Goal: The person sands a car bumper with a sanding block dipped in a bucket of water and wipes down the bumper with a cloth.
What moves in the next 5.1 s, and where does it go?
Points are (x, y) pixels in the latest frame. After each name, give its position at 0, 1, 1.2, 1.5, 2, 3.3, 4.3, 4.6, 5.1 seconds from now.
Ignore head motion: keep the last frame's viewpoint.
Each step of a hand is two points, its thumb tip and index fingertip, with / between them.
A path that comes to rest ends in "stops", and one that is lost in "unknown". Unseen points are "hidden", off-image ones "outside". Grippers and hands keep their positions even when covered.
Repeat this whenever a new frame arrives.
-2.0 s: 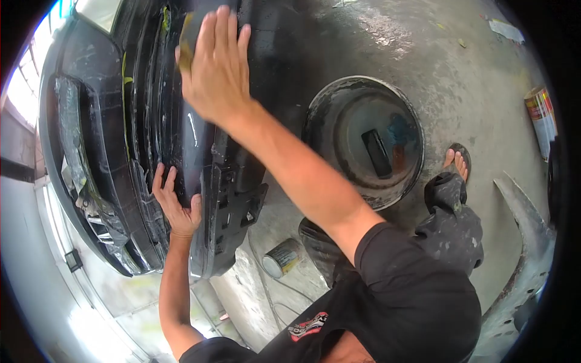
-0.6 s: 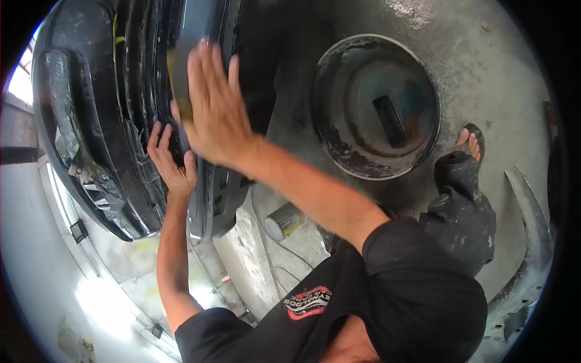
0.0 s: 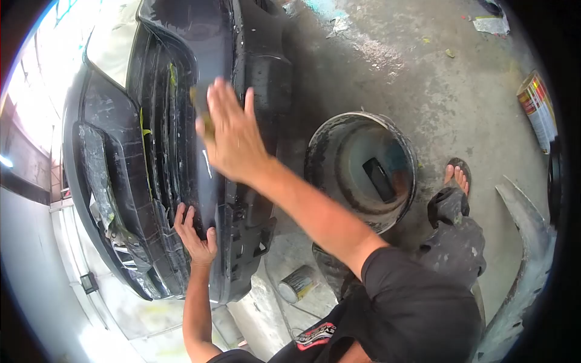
sanding block wrapped in grey and yellow sandpaper: (203, 109) (212, 19) (214, 50) (214, 44) (203, 191) (203, 122) (202, 45) (205, 199) (198, 143)
right hand: (199, 120)/(214, 83) (201, 24)/(216, 20) (207, 56)/(221, 38) (208, 53)/(221, 36) (199, 212)/(208, 167) (193, 135)/(213, 95) (188, 56)/(213, 32) (202, 221)/(209, 179) (189, 168)/(208, 124)

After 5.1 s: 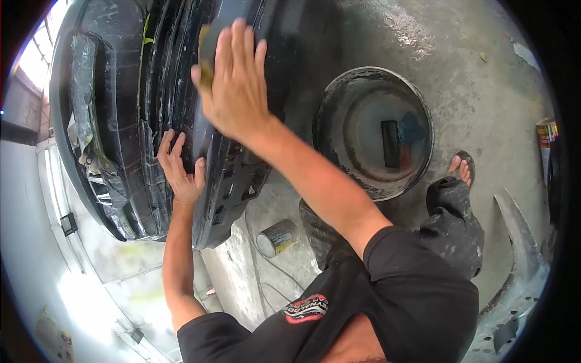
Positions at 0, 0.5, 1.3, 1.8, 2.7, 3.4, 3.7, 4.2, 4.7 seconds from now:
sanding block wrapped in grey and yellow sandpaper: (210, 53) (209, 53) (208, 92) (205, 127) (214, 58) (393, 9) (366, 10) (366, 95) (368, 137)
left hand: (201, 154)/(182, 133) (202, 154)/(181, 134) (202, 154)/(183, 133) (201, 154)/(181, 134) (207, 156)/(180, 132) (244, 18)/outside (240, 53)/(198, 10) (207, 158)/(176, 137) (189, 166)/(167, 141)
right hand: (192, 81)/(226, 34) (192, 76)/(230, 25) (195, 130)/(222, 80) (194, 149)/(216, 99) (206, 86)/(232, 45) outside outside (357, 102)/(368, 95) (360, 135)/(368, 134)

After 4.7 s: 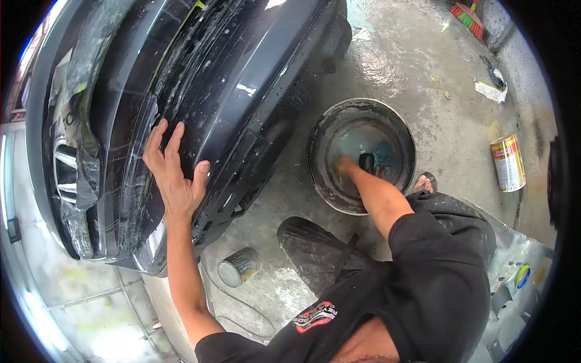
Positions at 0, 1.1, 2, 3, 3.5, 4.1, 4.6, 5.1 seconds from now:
sanding block wrapped in grey and yellow sandpaper: (340, 163) (249, 91) (223, 122) (255, 89) (265, 63) (236, 117) (298, 31) outside
right hand: (333, 161)/(339, 161) (233, 103)/(269, 70) (229, 133)/(233, 94) (269, 109)/(260, 75) (280, 78)/(266, 50) (262, 119)/(245, 92) (304, 53)/(295, 23) (338, 1)/outside

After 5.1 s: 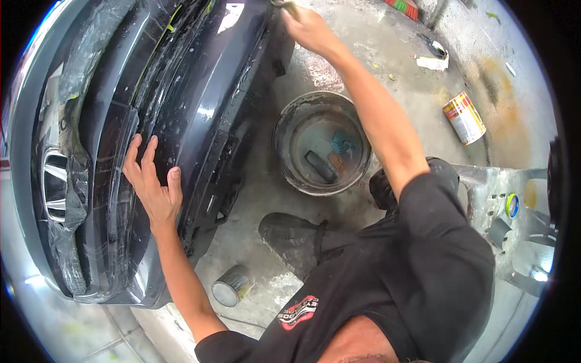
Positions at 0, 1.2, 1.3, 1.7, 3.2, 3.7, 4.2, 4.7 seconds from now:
sanding block wrapped in grey and yellow sandpaper: (286, 6) (249, 59) (239, 75) (204, 110) (248, 43) (219, 99) (239, 40) outside
right hand: (280, 12)/(278, 7) (239, 73)/(241, 51) (224, 99)/(225, 71) (207, 138)/(196, 113) (249, 58)/(244, 34) (227, 115)/(216, 91) (245, 57)/(235, 36) (251, 3)/outside

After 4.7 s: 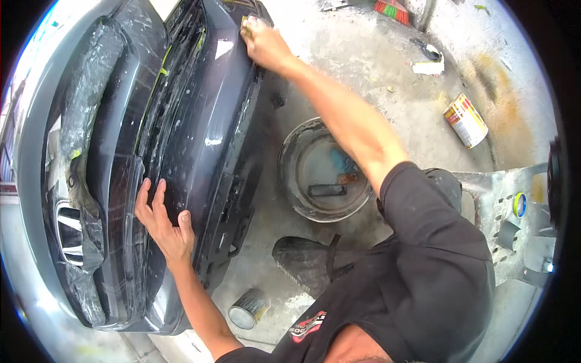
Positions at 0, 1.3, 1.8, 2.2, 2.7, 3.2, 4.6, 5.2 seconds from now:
sanding block wrapped in grey and yellow sandpaper: (247, 28) (208, 128) (231, 92) (253, 40) (212, 157) (320, 112) (321, 120) (321, 119)
blue cloth: (340, 159) (340, 159) (340, 159) (340, 159) (340, 159) (340, 159) (262, 18) outside
left hand: (187, 209)/(161, 182) (189, 204)/(161, 181) (185, 204)/(161, 179) (186, 204)/(163, 177) (187, 210)/(165, 184) (323, 197)/(315, 186) (268, 35)/(265, 11) outside
right hand: (242, 35)/(242, 24) (220, 149)/(204, 131) (245, 109)/(227, 91) (252, 55)/(248, 39) (226, 181)/(210, 160) (321, 117)/(321, 114) (325, 120)/(324, 116) (327, 121)/(324, 114)

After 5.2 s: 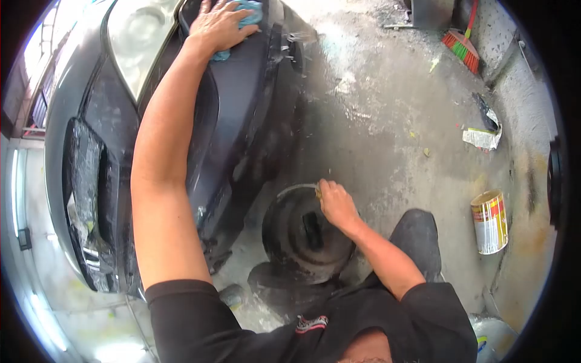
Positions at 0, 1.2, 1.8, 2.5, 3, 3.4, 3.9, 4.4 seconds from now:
sanding block wrapped in grey and yellow sandpaper: (319, 191) (295, 211) (327, 209) (213, 176) (201, 194) (199, 164) (317, 226) (321, 231)
blue cloth: (238, 20) (155, 245) (156, 245) (155, 248) (155, 246) (155, 248) (153, 247) (101, 137)
left hand: (251, 28)/(248, 10) (164, 257)/(156, 246) (164, 258)/(155, 247) (163, 259)/(155, 248) (165, 259)/(155, 247) (165, 259)/(153, 248) (162, 249)/(149, 243) (115, 117)/(91, 97)
right hand: (324, 195)/(324, 186) (306, 226)/(297, 216) (322, 217)/(323, 212) (218, 193)/(206, 173) (217, 201)/(194, 189) (215, 178)/(193, 165) (325, 234)/(318, 223) (327, 233)/(318, 221)

